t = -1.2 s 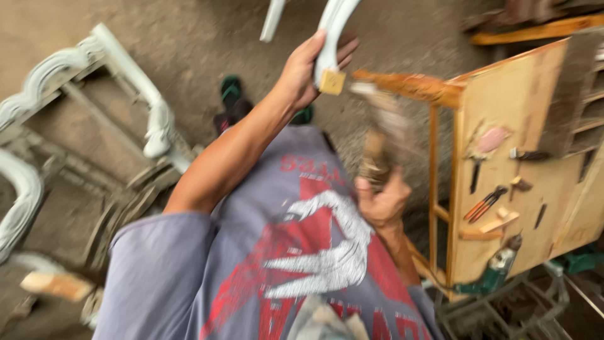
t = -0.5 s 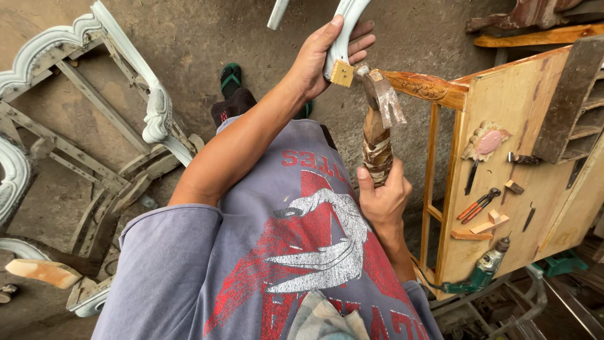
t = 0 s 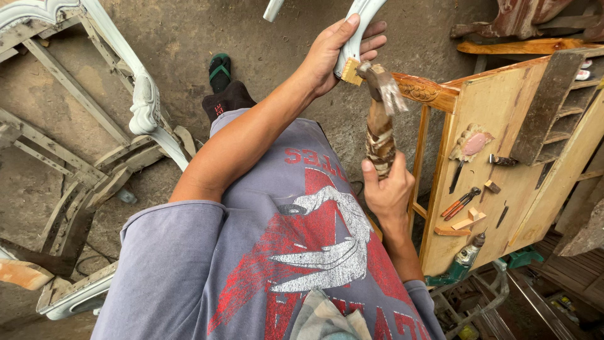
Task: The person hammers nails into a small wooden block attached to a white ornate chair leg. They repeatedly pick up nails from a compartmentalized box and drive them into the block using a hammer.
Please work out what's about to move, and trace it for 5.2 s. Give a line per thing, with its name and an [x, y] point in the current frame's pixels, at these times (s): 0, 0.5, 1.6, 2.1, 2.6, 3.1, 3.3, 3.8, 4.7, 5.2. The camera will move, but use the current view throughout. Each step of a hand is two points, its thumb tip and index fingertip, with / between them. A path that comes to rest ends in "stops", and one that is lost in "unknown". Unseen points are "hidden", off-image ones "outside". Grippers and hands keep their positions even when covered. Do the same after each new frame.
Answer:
claw hammer with wrapped wooden handle: [380, 118] [460, 177] [380, 112] [423, 140] [393, 127] [434, 166] [407, 133] [372, 116] [371, 153] [351, 174]
left hand: [351, 17]/[371, 12] [349, 14]/[369, 9] [350, 18]/[369, 11] [349, 21]/[365, 13] [351, 21]/[368, 14] [353, 22]/[366, 12] [351, 23]/[366, 15] [350, 25]/[364, 16] [339, 41]/[343, 22] [345, 100]/[354, 70]
right hand: [366, 160]/[381, 155] [375, 176]/[389, 169] [368, 159]/[380, 151] [386, 181]/[408, 160] [369, 166]/[382, 155] [390, 183]/[397, 167] [376, 176]/[397, 162] [361, 166]/[376, 158] [361, 161]/[363, 170] [343, 176]/[345, 187]

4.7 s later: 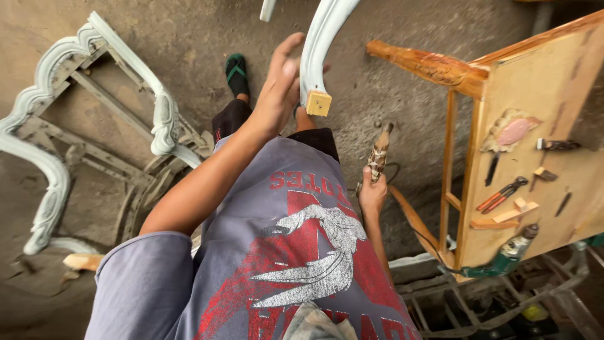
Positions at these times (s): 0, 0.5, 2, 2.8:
claw hammer with wrapped wooden handle: [379, 154] [366, 171] [367, 155] [378, 176]
left hand: [290, 69]/[305, 36] [321, 120]/[322, 90] [309, 114]/[298, 90] [292, 103]/[260, 68]
right hand: [366, 164]/[372, 172] [357, 174]/[362, 184] [359, 158]/[363, 168] [371, 172]/[376, 185]

